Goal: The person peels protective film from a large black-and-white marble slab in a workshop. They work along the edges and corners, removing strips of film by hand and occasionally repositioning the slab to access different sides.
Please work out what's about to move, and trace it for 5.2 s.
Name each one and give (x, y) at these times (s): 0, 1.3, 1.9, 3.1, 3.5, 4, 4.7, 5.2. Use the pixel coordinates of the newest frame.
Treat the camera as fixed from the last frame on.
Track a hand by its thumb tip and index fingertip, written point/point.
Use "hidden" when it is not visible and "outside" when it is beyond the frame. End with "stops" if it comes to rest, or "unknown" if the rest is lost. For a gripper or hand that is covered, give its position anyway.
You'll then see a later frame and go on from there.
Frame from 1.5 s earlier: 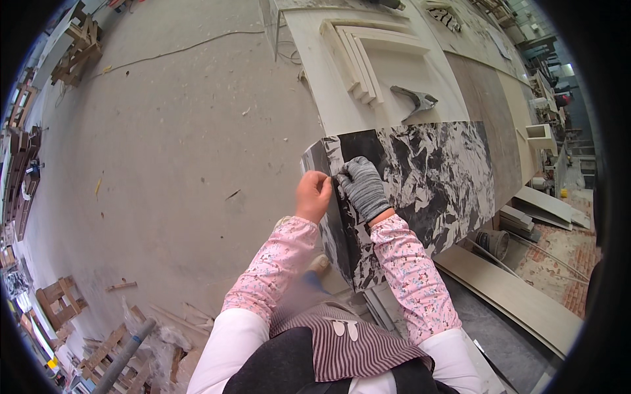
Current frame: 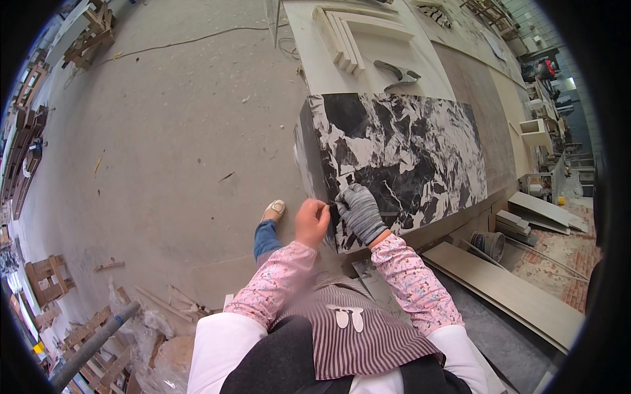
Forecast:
thin metal scraper blade: (331, 204) (347, 272) (315, 233) (318, 107) (321, 107) (325, 126) (331, 161) (338, 195)
left hand: (327, 207)/(323, 209) (341, 283)/(339, 281) (296, 237)/(296, 238) (316, 113)/(314, 113) (317, 114)/(316, 114) (322, 131)/(318, 130) (328, 166)/(324, 166) (335, 198)/(332, 196)
right hand: (340, 203)/(341, 199) (349, 287)/(353, 274) (366, 274)/(367, 258) (321, 100)/(324, 97) (324, 105)/(327, 101) (331, 129)/(327, 120) (338, 164)/(335, 158) (344, 198)/(341, 193)

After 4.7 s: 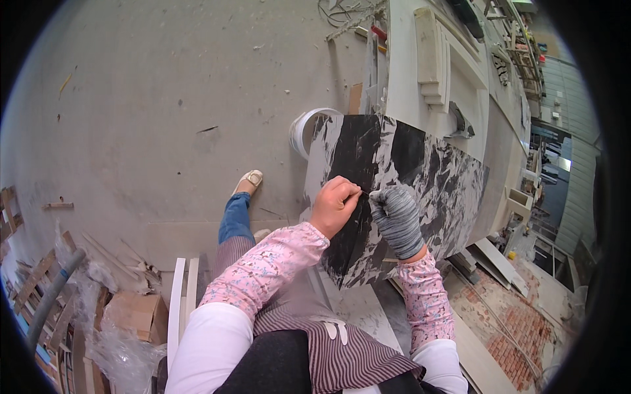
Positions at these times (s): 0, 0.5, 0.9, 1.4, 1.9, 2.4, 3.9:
thin metal scraper blade: (366, 193) (357, 229) (350, 254) (342, 273) (339, 303) (333, 322) hidden
left hand: (358, 193)/(354, 193) (349, 227)/(348, 225) (343, 252)/(340, 252) (336, 272)/(335, 271) (313, 294)/(317, 282) (328, 325)/(326, 321) (322, 312)/(318, 310)
right hand: (373, 202)/(375, 196) (364, 236)/(365, 234) (357, 264)/(356, 261) (350, 285)/(349, 283) (353, 309)/(354, 304) (345, 319)/(347, 306) (361, 285)/(364, 274)

